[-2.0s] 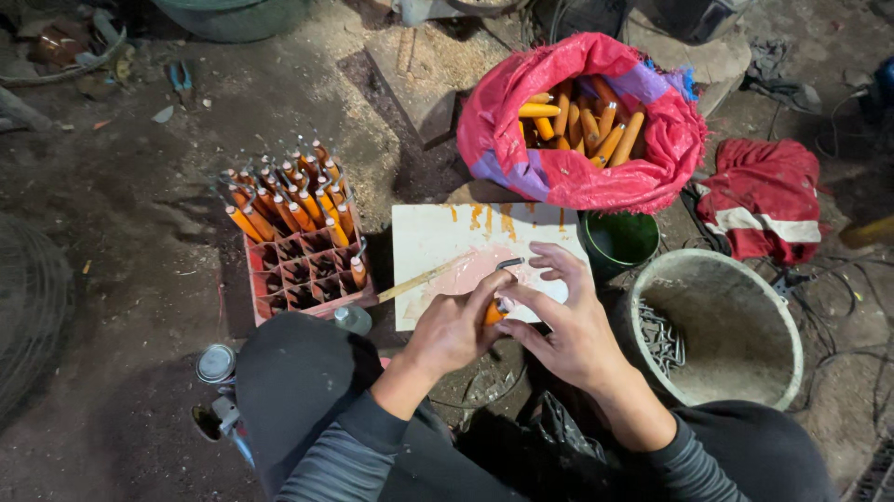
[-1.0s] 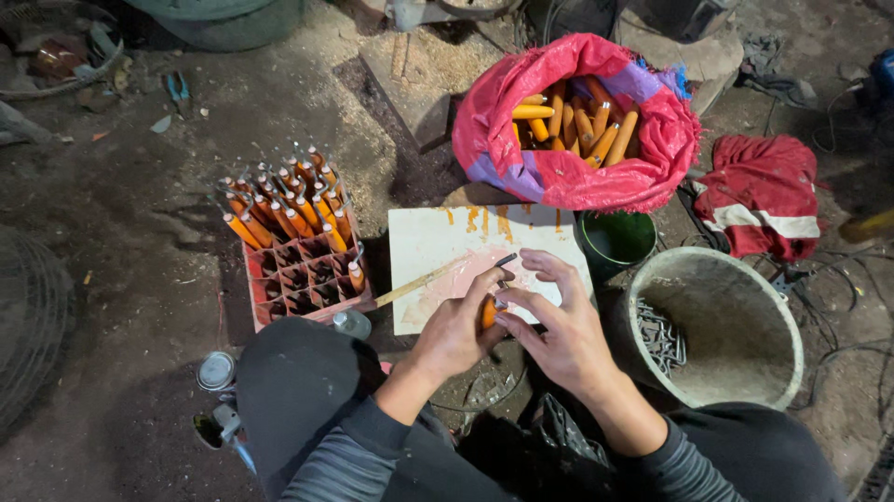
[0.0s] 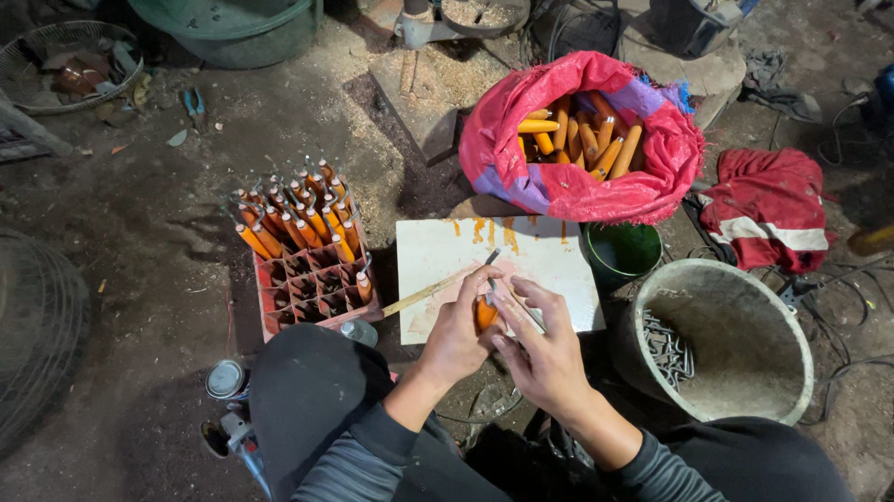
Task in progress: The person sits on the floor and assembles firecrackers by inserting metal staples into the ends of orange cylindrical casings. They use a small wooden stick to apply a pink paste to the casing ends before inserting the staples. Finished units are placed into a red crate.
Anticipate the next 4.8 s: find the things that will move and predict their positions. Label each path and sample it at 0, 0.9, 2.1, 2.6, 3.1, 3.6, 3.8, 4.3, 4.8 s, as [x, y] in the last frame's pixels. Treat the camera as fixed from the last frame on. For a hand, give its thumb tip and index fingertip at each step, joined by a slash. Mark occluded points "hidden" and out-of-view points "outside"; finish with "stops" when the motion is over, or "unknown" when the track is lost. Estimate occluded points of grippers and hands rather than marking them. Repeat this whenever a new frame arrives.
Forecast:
orange casing with metal hook: [485, 314] [492, 319] [490, 312] [494, 324] [491, 320] [465, 316] [461, 317] [482, 300] [471, 304]
left hand: [503, 321]/[496, 269] [507, 331]/[498, 271] [503, 320]/[488, 273] [503, 321]/[496, 276] [512, 321]/[493, 277] [484, 285]/[446, 239] [476, 281]/[424, 236] [448, 268]/[424, 246] [448, 261]/[465, 265]
right hand: [499, 338]/[500, 295] [503, 329]/[500, 297] [486, 340]/[508, 287] [497, 317]/[508, 305] [505, 318]/[503, 308] [489, 312]/[484, 294] [469, 320]/[461, 310] [464, 317]/[468, 319] [456, 327]/[458, 323]

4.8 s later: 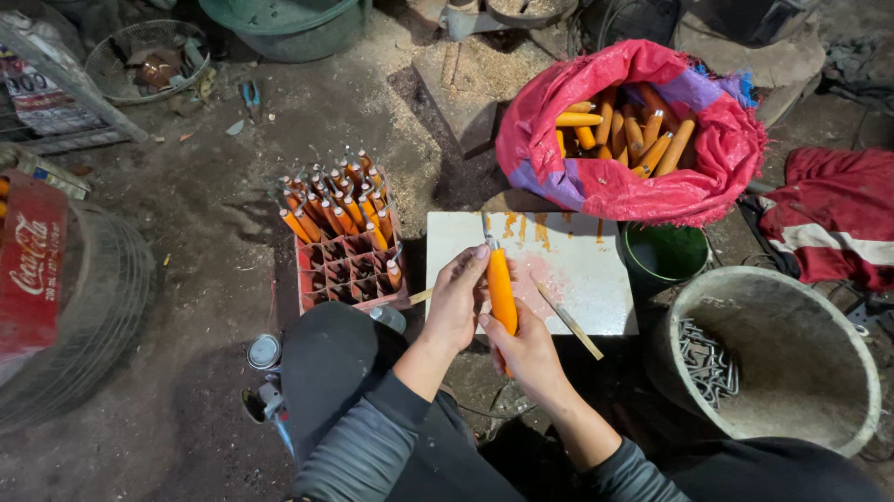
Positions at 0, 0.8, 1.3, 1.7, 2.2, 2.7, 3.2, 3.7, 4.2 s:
orange casing with metal hook: [501, 296] [435, 267] [376, 230] [389, 247] [395, 251] [394, 252] [389, 250] [328, 219] [327, 231]
left hand: [481, 251]/[498, 256] [428, 245]/[423, 236] [373, 218]/[360, 205] [390, 244]/[382, 228] [396, 253]/[391, 237] [396, 256]/[387, 235] [395, 253]/[386, 236] [319, 221]/[304, 210] [325, 226]/[310, 216]
right hand: [485, 317]/[488, 314] [461, 321]/[473, 294] [497, 334]/[511, 306] [499, 340]/[514, 314] [493, 338]/[508, 314] [492, 341]/[506, 315] [489, 345]/[502, 317] stops

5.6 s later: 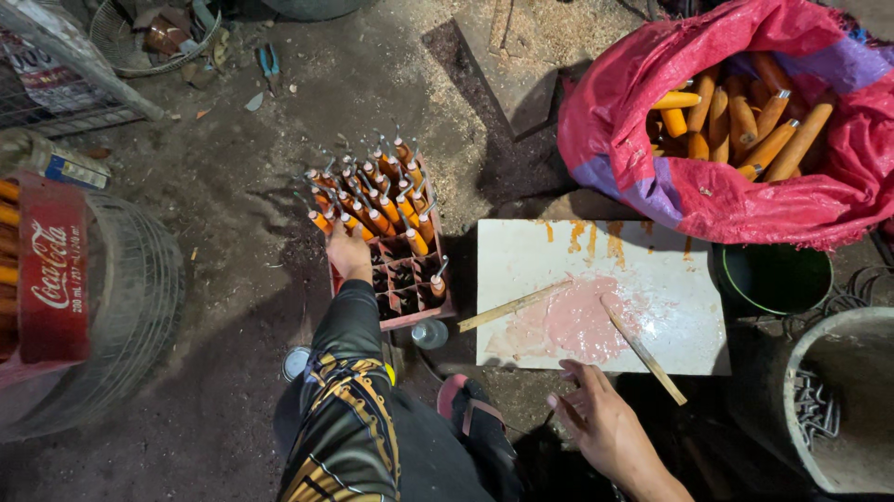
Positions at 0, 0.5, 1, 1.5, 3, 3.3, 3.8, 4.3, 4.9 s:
left hand: [360, 223]/[340, 214] [356, 225]/[339, 226] [388, 167]/[386, 163] [700, 149]/[687, 141] [674, 133]/[675, 100] [665, 116]/[652, 112] [682, 147]/[669, 126] [659, 142]/[654, 116] [766, 50]/[768, 37]
right hand: [552, 400]/[564, 362] [555, 398]/[564, 375] [609, 370]/[633, 362] [625, 386]/[647, 355] [603, 383]/[611, 380] [611, 377]/[618, 374] [616, 378]/[620, 372] [618, 377]/[621, 367] [621, 392]/[632, 369]

